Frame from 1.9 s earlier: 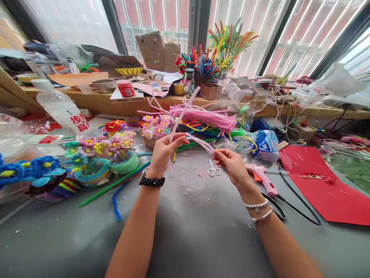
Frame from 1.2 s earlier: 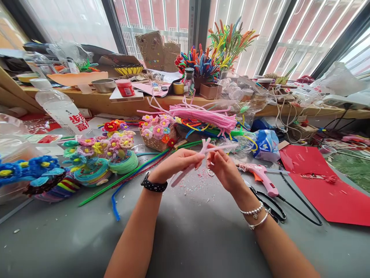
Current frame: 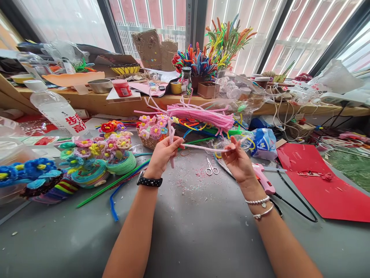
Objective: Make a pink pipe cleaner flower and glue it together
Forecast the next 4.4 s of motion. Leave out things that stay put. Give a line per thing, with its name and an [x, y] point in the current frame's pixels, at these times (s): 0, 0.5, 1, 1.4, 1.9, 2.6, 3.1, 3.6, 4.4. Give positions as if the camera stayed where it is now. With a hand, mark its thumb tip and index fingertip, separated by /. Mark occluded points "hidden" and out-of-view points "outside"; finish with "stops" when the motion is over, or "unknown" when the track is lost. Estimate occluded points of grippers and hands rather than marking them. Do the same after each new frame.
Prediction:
large black-handled scissors: [228, 171] [228, 171] [228, 171] [228, 171] [228, 171] [228, 171] [228, 171] [228, 171] [247, 194]
folded pink pipe cleaner: [171, 137] [176, 135] [180, 135] [178, 135] [171, 134] [170, 135] [171, 136] [160, 135] [158, 133]
pink pipe cleaner piece: [206, 148] [198, 147] [196, 155] [195, 155] [196, 153] [197, 150] [201, 149] [193, 137] [192, 133]
left hand: [185, 139]/[182, 142] [192, 146]/[189, 144] [192, 144]/[190, 145] [190, 141]/[190, 146] [185, 140]/[184, 143] [184, 143]/[184, 145] [186, 144]/[185, 144] [176, 137]/[175, 137] [175, 137]/[174, 137]
right hand: [238, 139]/[232, 139] [211, 153]/[207, 156] [202, 160]/[199, 164] [194, 172]/[195, 168] [198, 170]/[200, 161] [212, 159]/[210, 163] [218, 155]/[212, 155] [239, 165]/[238, 163] [259, 209]/[264, 214]

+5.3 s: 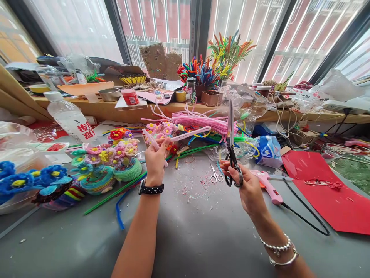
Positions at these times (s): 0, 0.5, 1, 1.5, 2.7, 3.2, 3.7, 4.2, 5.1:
large black-handled scissors: [231, 147] [225, 161] [224, 164] [235, 160] [249, 157] [248, 158] [251, 155] [250, 155] [244, 160]
folded pink pipe cleaner: [153, 142] [156, 142] [159, 142] [166, 142] [178, 145] [175, 144] [176, 145] [183, 148] [176, 136]
pink pipe cleaner piece: [190, 134] [191, 131] [195, 132] [207, 139] [221, 149] [220, 146] [222, 148] [225, 153] [188, 163]
left hand: [171, 139]/[168, 140] [174, 140]/[172, 139] [178, 142]/[176, 141] [186, 148]/[186, 146] [197, 156]/[198, 157] [193, 151]/[193, 152] [196, 156]/[197, 158] [200, 163]/[201, 165] [179, 142]/[180, 142]
right hand: [230, 170]/[223, 163] [245, 183]/[226, 191] [247, 187]/[224, 196] [267, 184]/[235, 195] [277, 178]/[252, 185] [277, 184]/[251, 190] [289, 183]/[253, 190] [273, 183]/[253, 189] [245, 178]/[244, 190]

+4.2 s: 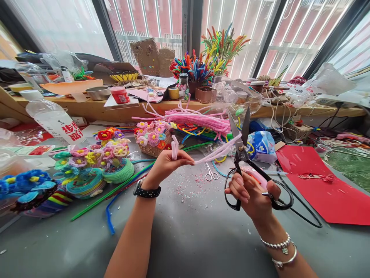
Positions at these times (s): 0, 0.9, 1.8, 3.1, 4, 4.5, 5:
large black-handled scissors: [242, 153] [237, 158] [218, 170] [227, 163] [233, 159] [237, 157] [238, 159]
folded pink pipe cleaner: [175, 148] [168, 135] [174, 137] [196, 142] [209, 143] [214, 142] [219, 147]
pink pipe cleaner piece: [219, 151] [181, 162] stops
left hand: [193, 162]/[193, 164] [171, 142]/[172, 141] [166, 138]/[166, 139] [183, 146]/[183, 144] [189, 157]/[190, 154] [193, 157]/[193, 155] [198, 165]/[199, 164]
right hand: [266, 180]/[246, 187] [239, 176]/[238, 188] [263, 199]/[228, 207] [274, 195]/[233, 200] [270, 190]/[236, 193] [271, 188]/[237, 190] [275, 195]/[237, 192]

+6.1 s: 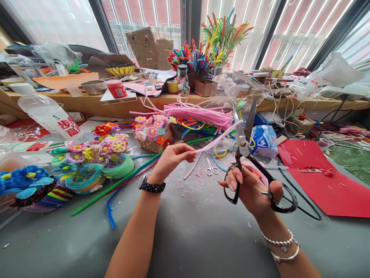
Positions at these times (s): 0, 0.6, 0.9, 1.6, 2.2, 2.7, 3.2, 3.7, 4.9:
large black-handled scissors: [244, 150] [241, 151] [241, 151] [245, 153] [243, 151] [247, 176] [254, 191] [257, 201] [257, 201]
folded pink pipe cleaner: [220, 138] [219, 144] [219, 144] [224, 153] [220, 150] [189, 131] [191, 130] [195, 134] [216, 151]
left hand: [197, 153]/[196, 155] [198, 159]/[197, 161] [198, 160]/[197, 161] [202, 171]/[200, 174] [195, 162]/[194, 164] [180, 143]/[179, 143] [179, 144]/[180, 143] [183, 146]/[184, 146] [199, 159]/[200, 161]
right hand: [284, 183]/[243, 184] [264, 187]/[243, 188] [270, 184]/[245, 187] [275, 192]/[246, 190] [261, 182]/[247, 187] [249, 204]/[257, 204] [268, 207]/[270, 205] [237, 179]/[236, 180] [221, 149]/[215, 150]

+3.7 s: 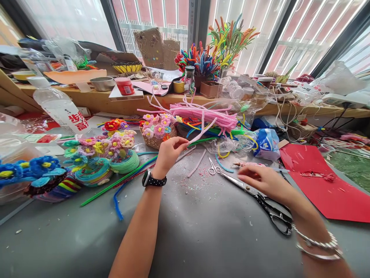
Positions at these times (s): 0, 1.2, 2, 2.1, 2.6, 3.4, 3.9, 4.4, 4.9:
folded pink pipe cleaner: [201, 133] [220, 151] [209, 151] [208, 151] [206, 158] [205, 155] [203, 157] [201, 158] [199, 160]
pink pipe cleaner piece: [185, 154] hidden hidden hidden hidden hidden [196, 154] [193, 149] [218, 153]
left hand: [189, 145]/[189, 145] [204, 158]/[204, 160] [204, 152]/[203, 143] [205, 153]/[204, 143] [204, 153]/[203, 148] [206, 152]/[201, 145] [191, 151]/[188, 155] [187, 157]/[185, 163] [206, 163]/[200, 167]
right hand: [240, 178]/[239, 179] [226, 149]/[220, 150] [216, 156]/[211, 154] [215, 157]/[210, 155] [209, 161]/[206, 155] [208, 161]/[203, 161] [216, 155]/[209, 159] [216, 155]/[210, 162] [215, 154]/[207, 153]

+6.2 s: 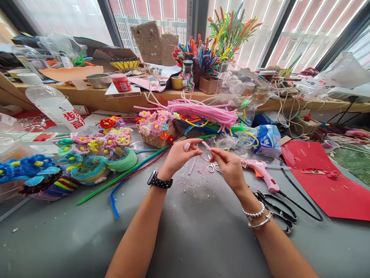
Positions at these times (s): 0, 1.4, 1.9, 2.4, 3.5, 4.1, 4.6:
folded pink pipe cleaner: [187, 146] [183, 147] [186, 148] [188, 152] [186, 146] [192, 151] [197, 156]
pink pipe cleaner piece: [207, 147] [201, 155] [203, 155] [205, 156] hidden hidden hidden
pink pipe cleaner piece: [193, 163] [193, 163] [193, 163] [193, 163] [193, 163] [197, 154] [216, 146]
left hand: [203, 152]/[203, 143] [200, 151]/[197, 153] [199, 150]/[196, 155] [201, 158]/[199, 163] [190, 150]/[190, 157] [192, 165]/[192, 166] [204, 163]/[200, 167]
right hand: [214, 154]/[208, 150] [205, 162]/[200, 154] [208, 159]/[204, 162] [214, 153]/[213, 153] [213, 153]/[210, 152] [211, 155]/[208, 154] [210, 154]/[208, 154]

